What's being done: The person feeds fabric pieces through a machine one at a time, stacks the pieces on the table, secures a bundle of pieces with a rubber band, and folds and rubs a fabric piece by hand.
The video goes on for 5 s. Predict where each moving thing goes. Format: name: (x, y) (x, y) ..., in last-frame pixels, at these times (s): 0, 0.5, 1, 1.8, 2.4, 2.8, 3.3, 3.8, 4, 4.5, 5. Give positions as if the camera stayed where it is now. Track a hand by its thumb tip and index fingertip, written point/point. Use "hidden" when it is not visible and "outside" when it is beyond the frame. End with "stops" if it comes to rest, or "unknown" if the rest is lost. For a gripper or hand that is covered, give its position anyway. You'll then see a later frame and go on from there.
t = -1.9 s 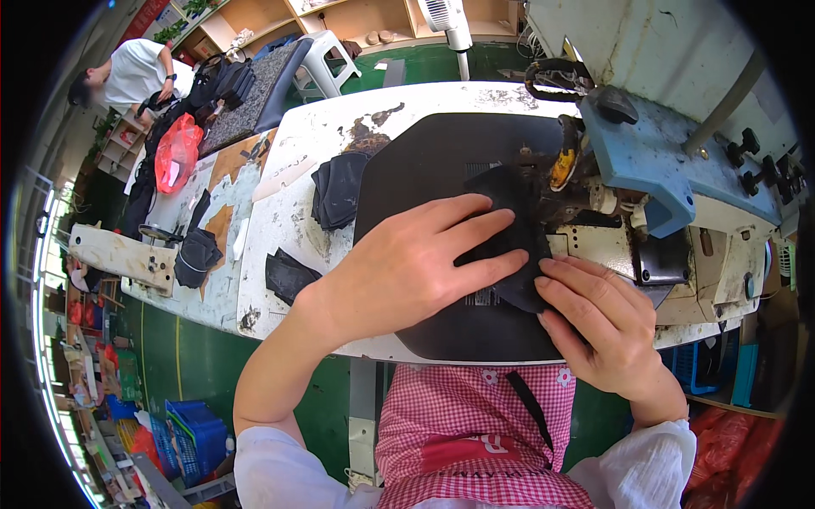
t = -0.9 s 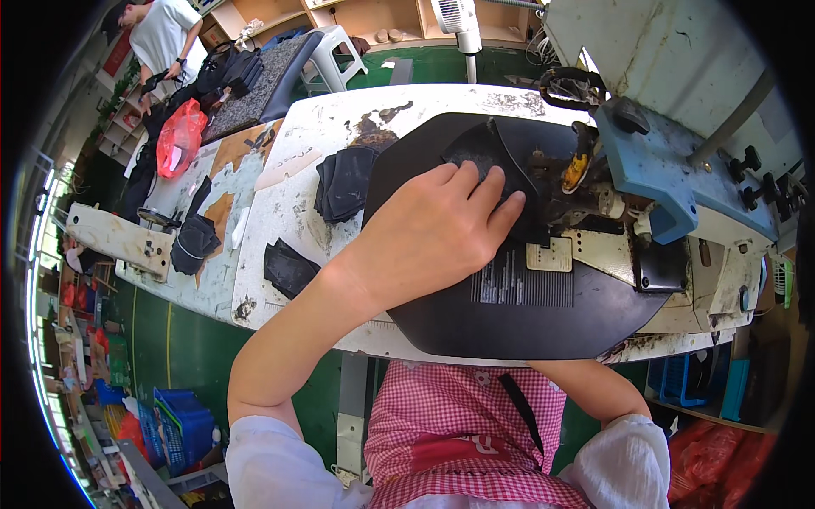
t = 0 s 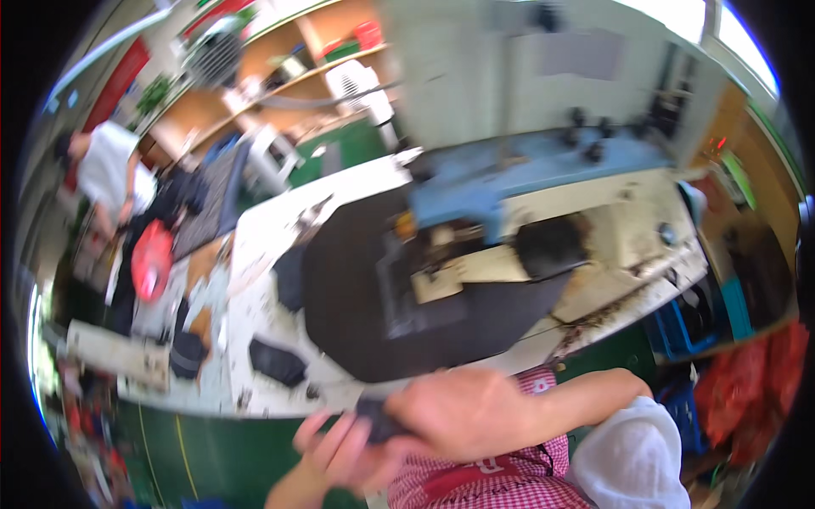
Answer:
black fabric piece: (376, 420) (418, 319) (422, 320) (409, 298) (394, 278) (393, 260) (385, 236) (268, 338) stops
black fabric piece: hidden hidden hidden hidden hidden hidden hidden (447, 354) (449, 359) (442, 335) (443, 328)
left hand: (396, 441)/(407, 440) (389, 326)/(412, 290) (393, 324)/(417, 285) (396, 334)/(422, 286) (385, 305)/(417, 283) (381, 293)/(413, 268) (374, 277)/(397, 247) (308, 370)/(285, 343) (417, 380)/(404, 329) (392, 338)/(421, 292) (395, 331)/(424, 287)
right hand: (398, 446)/(401, 405) (490, 344)/(447, 319) (481, 337)/(443, 308) (480, 334)/(448, 302) (453, 437)/(437, 439) (437, 356)/(429, 346) (441, 365)/(430, 356) (459, 346)/(442, 324) (445, 344)/(438, 330) (463, 381)/(441, 310) (482, 349)/(439, 308)

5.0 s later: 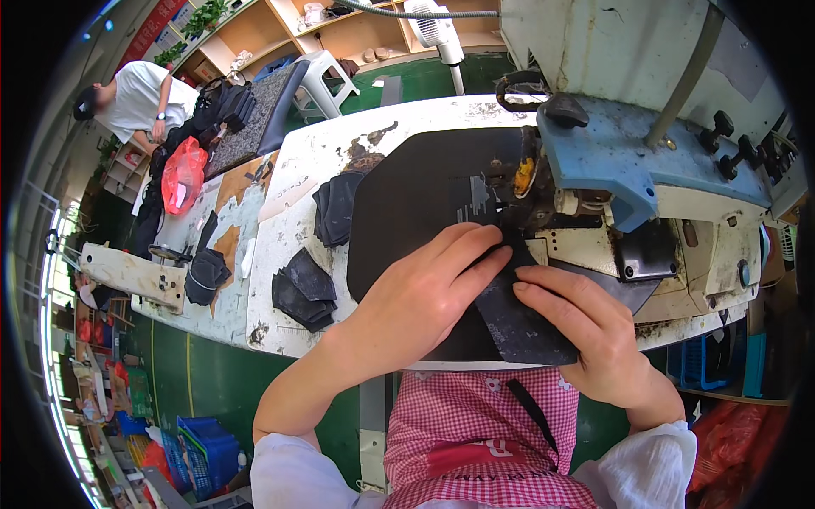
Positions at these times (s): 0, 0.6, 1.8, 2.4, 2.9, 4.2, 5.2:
black fabric piece: (517, 308) (508, 279) (490, 208) (452, 160) (290, 288) stops
black fabric piece: hidden hidden hidden hidden (416, 300) (513, 308) (516, 316)
left hand: (455, 297)/(503, 253) (457, 306)/(496, 244) (446, 246)/(491, 217) (433, 203)/(462, 171) (395, 341)/(379, 302) (446, 299)/(500, 246) (452, 302)/(501, 248)
right hand: (547, 340)/(522, 286) (553, 327)/(533, 276) (482, 415)/(463, 409) (450, 331)/(452, 313) (441, 335)/(429, 295) (552, 310)/(527, 277) (556, 321)/(531, 287)

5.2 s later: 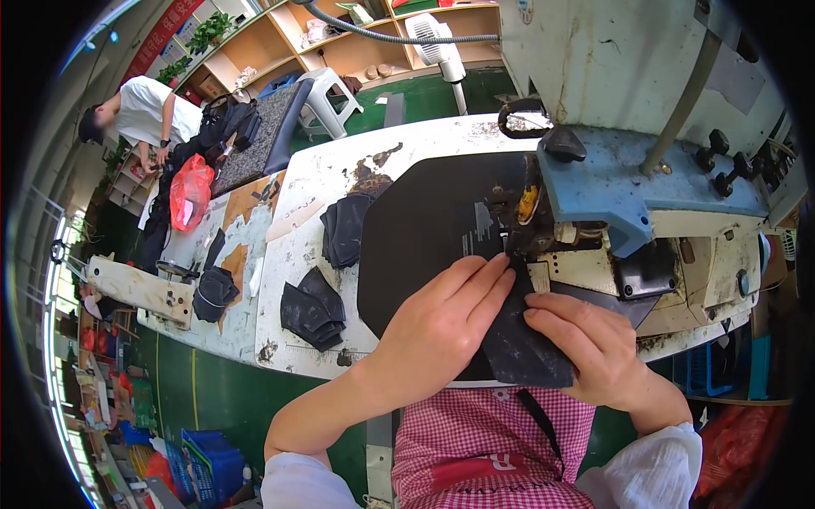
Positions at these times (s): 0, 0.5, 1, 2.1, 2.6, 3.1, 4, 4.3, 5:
black fabric piece: (520, 336) (523, 332) (519, 333) (505, 270) (500, 236) (471, 189) (320, 268) stops
banded bundle of black fabric pieces: hidden hidden hidden hidden hidden hidden outside outside (263, 334)
left hand: (458, 323)/(504, 271) (460, 319)/(502, 265) (463, 313)/(505, 261) (453, 291)/(503, 268) (453, 264)/(496, 236) (434, 215)/(463, 184) outside outside (328, 355)/(293, 333)
right hand: (557, 340)/(533, 309) (553, 337)/(533, 302) (558, 341)/(532, 305) (533, 337)/(532, 303) (533, 339)/(535, 304) (544, 334)/(543, 308) (350, 293)/(325, 288) (390, 338)/(357, 328) (476, 329)/(467, 313)

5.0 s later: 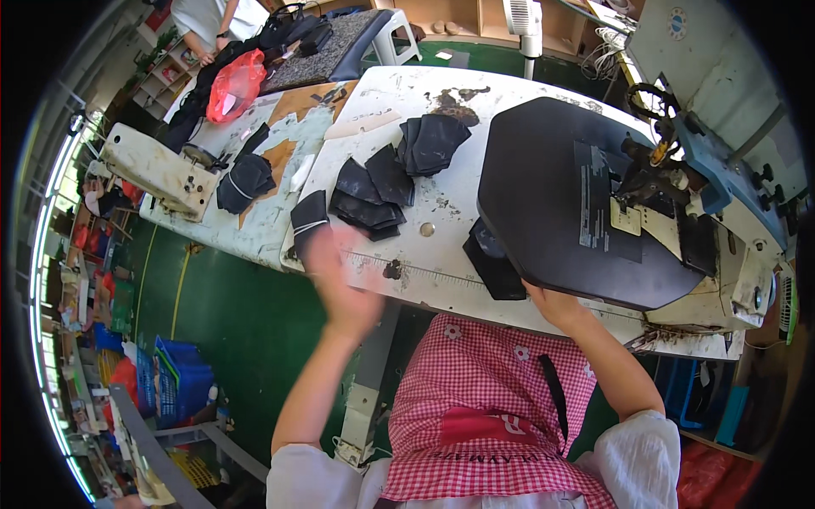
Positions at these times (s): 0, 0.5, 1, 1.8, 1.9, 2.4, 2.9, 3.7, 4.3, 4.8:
black fabric piece: (492, 248) (616, 268) (624, 253) (623, 248) (622, 246) (619, 221) (615, 203) (601, 157) (388, 172) (399, 172)
black fabric piece: hidden hidden hidden hidden hidden hidden hidden hidden (477, 276) (551, 363)
left hand: (376, 264)/(347, 230) (556, 375)/(581, 389) (553, 246)/(605, 214) (560, 241)/(604, 205) (557, 244)/(602, 205) (553, 246)/(599, 210) (551, 228)/(595, 213) (554, 197)/(592, 180) (387, 210)/(396, 176) (520, 364)/(534, 345)
right hand: (522, 277)/(517, 260) (635, 322)/(637, 299) (631, 279)/(626, 242) (633, 280)/(625, 238) (635, 280)/(625, 235) (629, 276)/(625, 235) (619, 268)/(623, 241) (495, 318)/(484, 305) (513, 289)/(508, 274) (594, 365)/(612, 342)

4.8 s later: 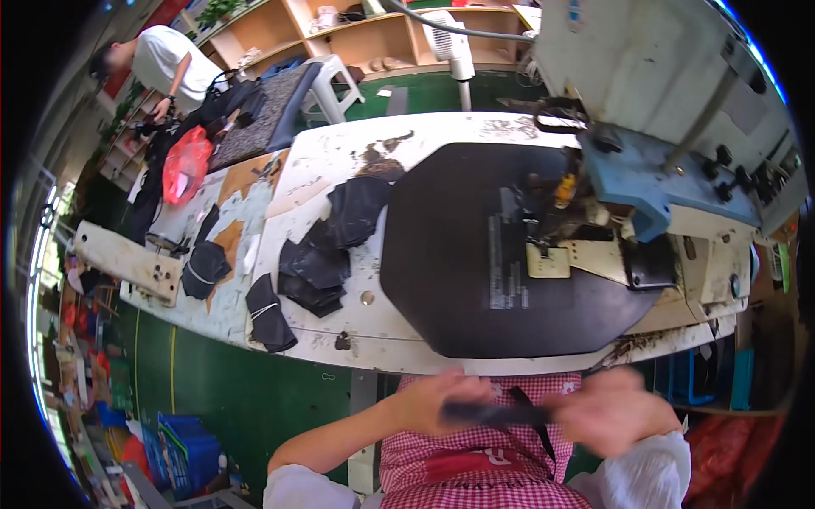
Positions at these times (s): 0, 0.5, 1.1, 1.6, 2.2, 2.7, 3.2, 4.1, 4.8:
black fabric piece: (497, 415) (539, 316) (534, 304) (524, 276) (514, 238) (503, 203) (312, 168) (306, 260) (306, 260)
stack of wide black fabric pieces: hidden hidden hidden hidden hidden hidden hidden (289, 319) (424, 315)
left hand: (477, 412)/(485, 394) (478, 310)/(523, 272) (474, 308)/(520, 262) (472, 302)/(527, 269) (473, 266)/(515, 250) (470, 248)/(511, 222) (316, 198)/(323, 166) (305, 344)/(267, 319) (426, 336)/(425, 316)
right hand: (532, 419)/(542, 400) (564, 330)/(542, 294) (569, 324)/(543, 284) (563, 322)/(550, 282) (547, 318)/(548, 286) (540, 398)/(528, 401) (481, 321)/(469, 304) (291, 342)/(301, 340) (465, 303)/(466, 286)

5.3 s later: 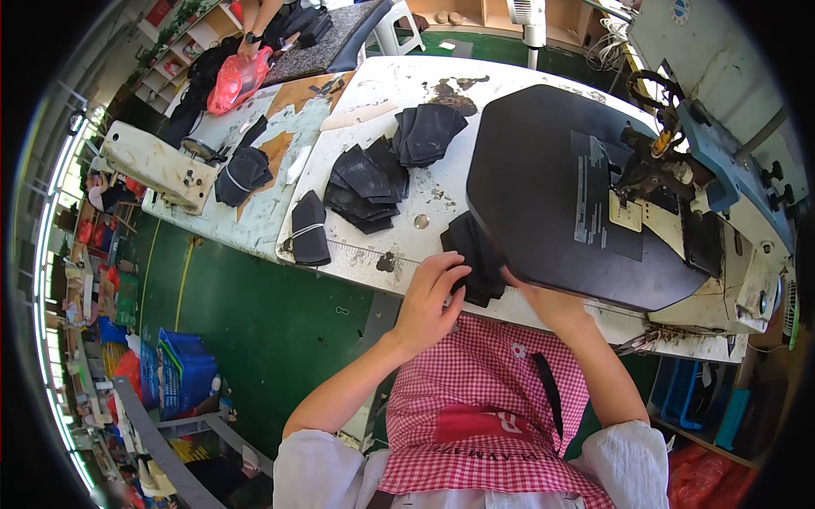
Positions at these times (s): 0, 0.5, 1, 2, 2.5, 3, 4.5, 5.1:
wide black fabric piece: hidden (628, 329) (649, 262) (636, 243) (629, 229) (625, 201) (576, 101) (323, 154)
left hand: (460, 294)/(465, 266) (514, 339)/(502, 326) (572, 265)/(594, 240) (559, 246)/(600, 199) (543, 254)/(601, 206) (537, 236)/(601, 213) (533, 134)/(563, 116) (458, 243)/(445, 159)
right hand: (509, 283)/(513, 257) (610, 351)/(619, 340) (622, 287)/(619, 244) (627, 273)/(619, 222) (628, 275)/(624, 225) (619, 267)/(623, 231) (516, 309)/(506, 294) (622, 298)/(626, 272)

